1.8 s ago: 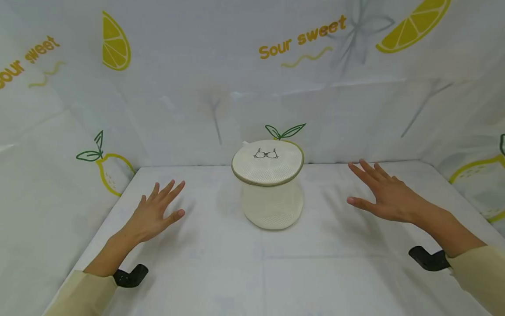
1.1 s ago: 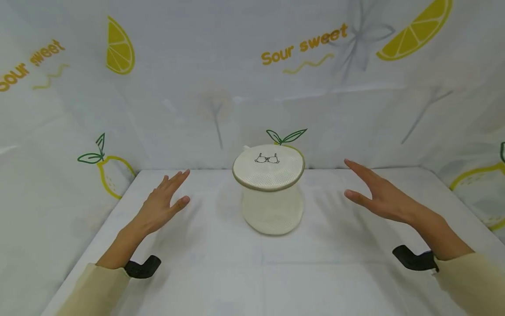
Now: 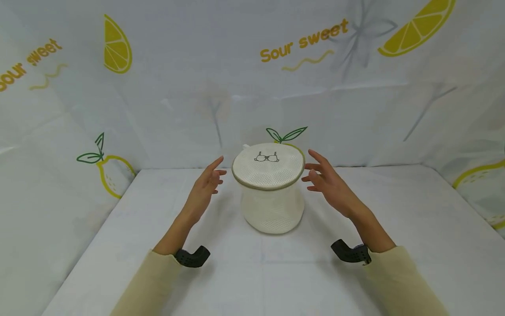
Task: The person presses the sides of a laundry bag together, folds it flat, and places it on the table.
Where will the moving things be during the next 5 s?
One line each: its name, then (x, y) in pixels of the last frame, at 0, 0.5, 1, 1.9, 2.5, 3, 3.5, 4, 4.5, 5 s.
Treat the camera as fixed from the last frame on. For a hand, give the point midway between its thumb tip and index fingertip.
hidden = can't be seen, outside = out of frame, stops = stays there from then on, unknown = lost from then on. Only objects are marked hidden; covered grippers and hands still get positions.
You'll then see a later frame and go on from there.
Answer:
left hand: (227, 164) (240, 162) (249, 161) (262, 172) (265, 175) (267, 177) (268, 179) stops
right hand: (315, 161) (308, 160) (304, 160) (302, 171) (297, 174) (296, 175) (296, 176) (293, 179) stops

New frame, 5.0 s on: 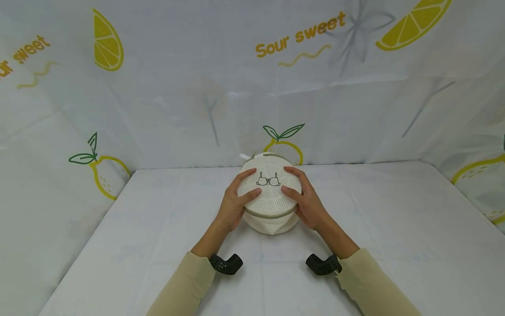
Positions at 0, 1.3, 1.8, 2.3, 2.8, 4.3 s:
left hand: (264, 180) (262, 178) (262, 180) (262, 180) (263, 184) (264, 200)
right hand: (289, 178) (292, 174) (292, 175) (292, 177) (290, 179) (290, 194)

